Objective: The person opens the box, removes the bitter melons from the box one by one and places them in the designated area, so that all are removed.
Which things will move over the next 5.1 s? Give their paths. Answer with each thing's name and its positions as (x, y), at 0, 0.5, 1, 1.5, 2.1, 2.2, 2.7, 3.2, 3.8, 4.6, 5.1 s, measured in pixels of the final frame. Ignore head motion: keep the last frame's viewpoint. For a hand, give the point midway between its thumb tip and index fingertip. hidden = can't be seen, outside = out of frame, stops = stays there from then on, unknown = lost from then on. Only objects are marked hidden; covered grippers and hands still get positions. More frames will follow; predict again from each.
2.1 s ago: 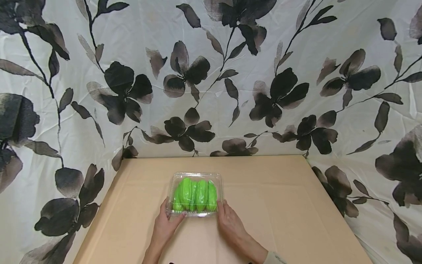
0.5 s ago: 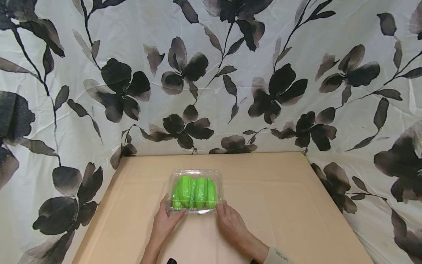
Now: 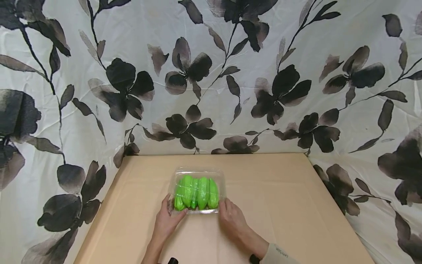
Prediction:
right hand: (222, 206) (221, 202) (222, 183) (222, 165) (223, 153) (222, 153) (222, 156) (222, 158) (221, 165) stops

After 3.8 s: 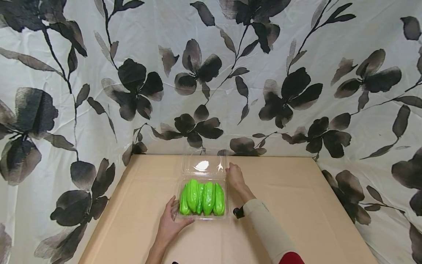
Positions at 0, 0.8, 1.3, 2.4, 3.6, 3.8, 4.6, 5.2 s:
green bitter melon: (209, 198) (209, 198) (209, 198) (209, 198) (206, 195) (206, 195) (211, 192) (219, 187)
right hand: (227, 167) (226, 168) (227, 168) (210, 188) (205, 196) (205, 196) (210, 195) (219, 191)

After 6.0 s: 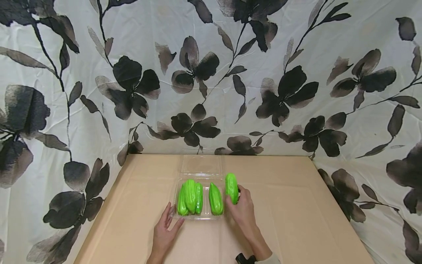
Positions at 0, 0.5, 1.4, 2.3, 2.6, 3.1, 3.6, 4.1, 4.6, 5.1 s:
green bitter melon: (231, 188) (238, 192) (240, 196) stops
right hand: (232, 193) (239, 196) (240, 200) (239, 197) (240, 195) (239, 192) (233, 190) (222, 190) (212, 192) (210, 196)

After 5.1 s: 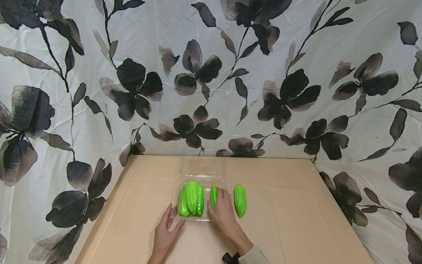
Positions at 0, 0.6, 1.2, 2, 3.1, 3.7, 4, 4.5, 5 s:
green bitter melon: (214, 197) (214, 197) (211, 196) (210, 196) (213, 192) (223, 190) (229, 189) (239, 189) (247, 190)
right hand: (212, 197) (212, 200) (210, 202) (211, 200) (212, 197) (223, 194) (229, 194) (240, 193) (247, 194)

